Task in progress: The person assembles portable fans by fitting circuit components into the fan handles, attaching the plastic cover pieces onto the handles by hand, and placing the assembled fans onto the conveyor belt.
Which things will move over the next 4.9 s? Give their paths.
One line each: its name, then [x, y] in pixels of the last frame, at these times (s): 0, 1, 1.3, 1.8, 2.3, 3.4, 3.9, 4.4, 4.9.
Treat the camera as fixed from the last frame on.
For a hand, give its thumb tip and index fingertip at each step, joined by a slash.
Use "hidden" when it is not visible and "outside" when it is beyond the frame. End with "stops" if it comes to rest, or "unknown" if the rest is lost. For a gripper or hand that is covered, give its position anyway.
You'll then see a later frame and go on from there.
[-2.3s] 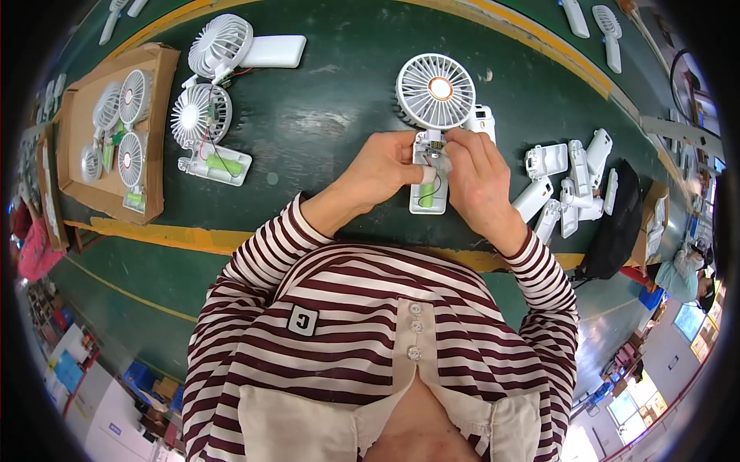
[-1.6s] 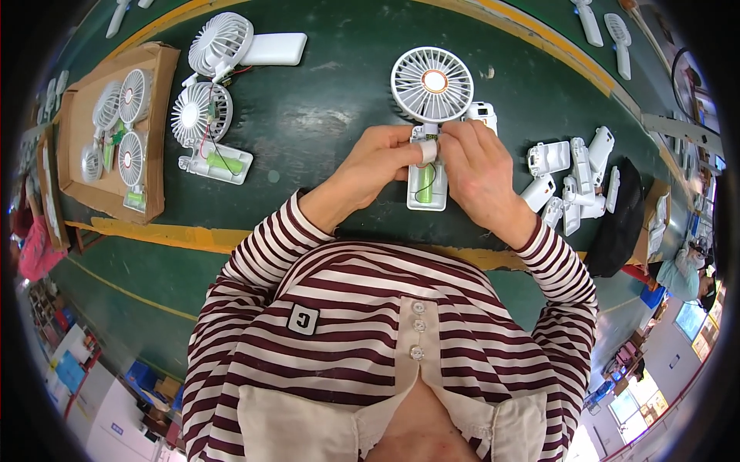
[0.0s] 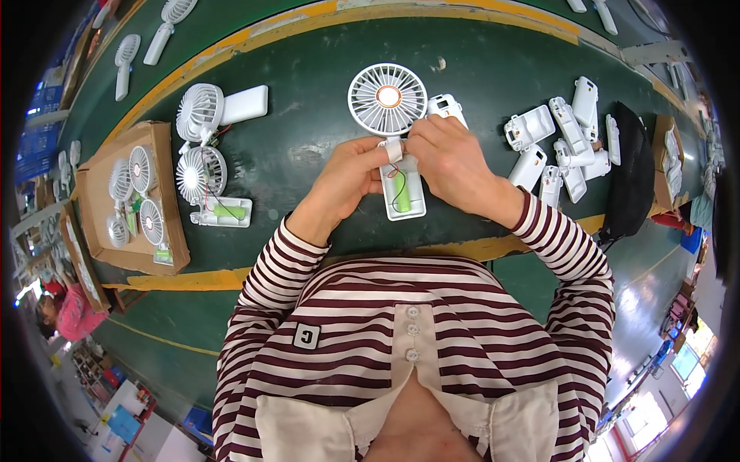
white portable fan with green battery: [393, 136] [377, 130] [380, 134] [387, 143] [382, 135] [401, 138] [377, 135] [383, 137] [384, 135]
white plastic handle cover: [447, 113] [447, 113] [447, 113] [447, 113] [448, 127] [439, 122] [429, 135] [443, 130] [392, 194]
left hand: [394, 146]/[404, 148] [385, 142]/[393, 136] [383, 147]/[392, 143] [392, 159]/[400, 152] [389, 145]/[398, 143] [408, 158]/[412, 145] [385, 144]/[395, 141] [388, 145]/[400, 143] [354, 121]/[400, 136]
right hand: [426, 158]/[415, 150] [427, 172]/[421, 133] [422, 184]/[400, 163] [417, 198]/[391, 184] [449, 161]/[471, 124] [435, 156]/[439, 127] [439, 162]/[453, 128] [453, 165]/[461, 130] [403, 227]/[409, 170]

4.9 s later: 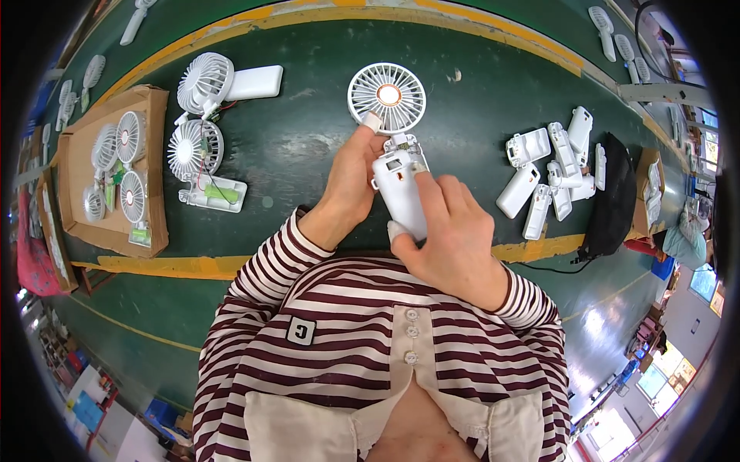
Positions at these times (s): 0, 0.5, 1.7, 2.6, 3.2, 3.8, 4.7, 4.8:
white portable fan with green battery: [394, 135] [399, 133] [376, 133] [384, 137] [357, 59] outside stops
white plastic handle cover: [401, 193] [410, 173] [393, 178] [400, 181] [361, 99] outside stops
white portable fan with green battery: [91, 79] [91, 79] [91, 79] [91, 79] [91, 79] [91, 79] outside outside
left hand: [369, 117]/[410, 139] [372, 115]/[407, 131] [396, 140]/[410, 135] [414, 167]/[417, 138] [373, 81]/[380, 69] outside outside outside
right hand: [408, 228]/[424, 172] [414, 201]/[427, 155] [398, 183]/[400, 172] [407, 188]/[405, 175] [401, 173]/[400, 150] [400, 173]/[404, 153] [402, 171]/[402, 151] [398, 156]/[399, 126]

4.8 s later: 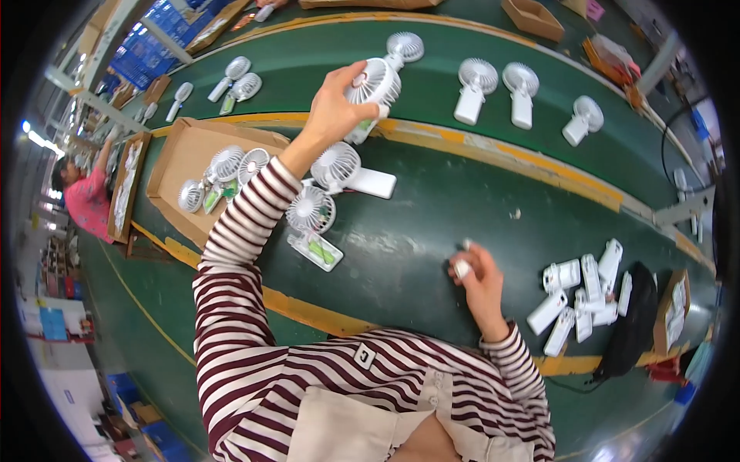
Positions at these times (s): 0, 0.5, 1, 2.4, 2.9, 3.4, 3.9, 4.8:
white portable fan with green battery: [370, 99] [499, 250] [549, 264] [484, 247] [470, 231] [477, 254] [478, 237] [484, 239]
left hand: [378, 110]/[363, 66] [501, 297]/[517, 253] [484, 258]/[514, 236] [482, 256]/[481, 258] [469, 229]/[471, 238] [465, 261]/[475, 264] [468, 235]/[480, 241] [469, 224]/[487, 231]
right hand: [460, 265]/[466, 243] [505, 283]/[522, 261] [571, 280]/[602, 260] [513, 225]/[504, 219] [480, 276]/[489, 260] [480, 265]/[479, 253] [480, 272]/[483, 268] [504, 250]/[497, 242]

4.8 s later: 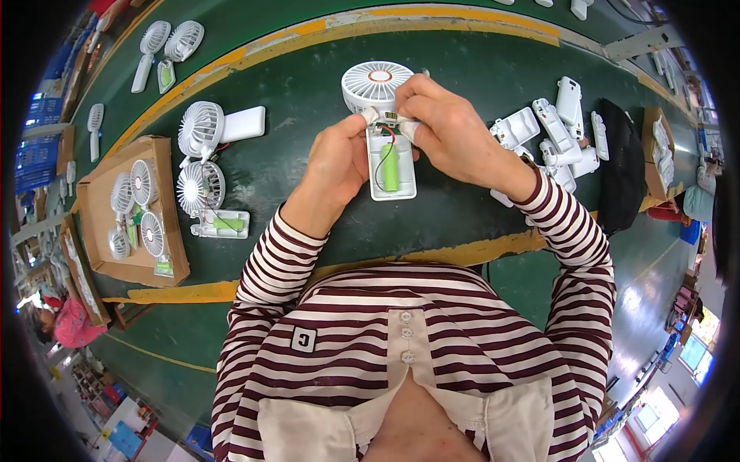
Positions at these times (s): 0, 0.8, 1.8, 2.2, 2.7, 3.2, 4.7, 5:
white portable fan with green battery: [385, 125] [384, 124] [387, 141] [387, 142] [356, 119] [361, 123] [380, 145] [370, 139]
white portable fan with green battery: [178, 52] [178, 52] [178, 52] [178, 52] [178, 52] [178, 52] [178, 52] outside
left hand: [364, 114]/[394, 112] [365, 115]/[395, 112] [389, 152]/[399, 151] [387, 148]/[399, 148] [370, 131]/[375, 121] [372, 135]/[380, 124] [383, 157]/[391, 152] [377, 155]/[384, 151]
right hand: [422, 127]/[408, 120] [419, 133]/[408, 125] [415, 158]/[410, 155] [412, 155]/[408, 153] [382, 183]/[409, 125] [401, 172]/[412, 133] [407, 192]/[379, 180] [336, 21]/[338, 12]

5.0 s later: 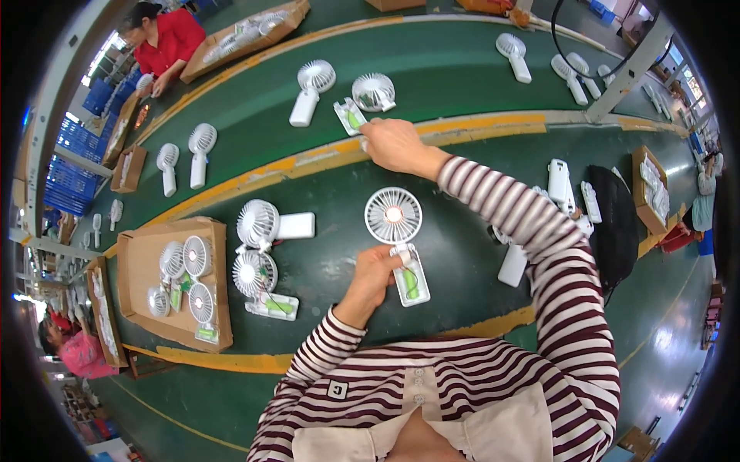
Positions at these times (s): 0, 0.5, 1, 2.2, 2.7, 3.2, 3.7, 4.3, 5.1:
white portable fan with green battery: [400, 244] [406, 249] [390, 245] [410, 254] [417, 252] [418, 250] [418, 250] [403, 246] [406, 251]
white plastic handle cover: [515, 221] [515, 221] [515, 221] [459, 260] [438, 282] [422, 278] [425, 277] [420, 276] [424, 282]
white portable fan with green battery: [364, 102] [352, 110] [302, 236] stops
left hand: [406, 256]/[412, 253] [411, 260]/[415, 254] [396, 255]/[403, 245] [412, 262]/[419, 261] [400, 250]/[415, 256] [390, 244]/[415, 251] [397, 246]/[415, 255] [405, 253]/[412, 251] [416, 267]/[419, 248]
right hand: [371, 143]/[371, 135] [337, 150]/[343, 130] [431, 246]/[426, 223] [472, 281]/[470, 250] [439, 299]/[442, 264] [424, 294]/[426, 264] [422, 298]/[427, 265] [415, 292]/[430, 263] [417, 286]/[419, 276]

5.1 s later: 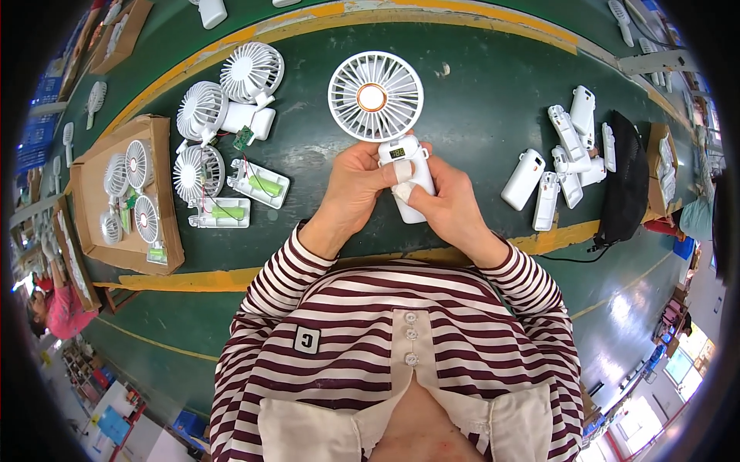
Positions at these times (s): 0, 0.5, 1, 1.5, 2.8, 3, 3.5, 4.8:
white portable fan with green battery: [390, 137] [391, 108] outside outside stops
white plastic handle cover: [408, 179] [420, 146] outside outside stops
white portable fan with green battery: [253, 120] [253, 120] [253, 120] [249, 118] [397, 116] [395, 108] [389, 113] [406, 109]
left hand: [406, 161]/[410, 136] [399, 126]/[407, 110] [424, 149]/[425, 146] [417, 150]/[415, 154] unknown
right hand: [403, 186]/[405, 172] [417, 144]/[415, 137] outside [263, 93]/[255, 36] [400, 87]/[375, 58] [400, 85]/[374, 61] [400, 109]/[375, 78] [435, 85]/[381, 73]

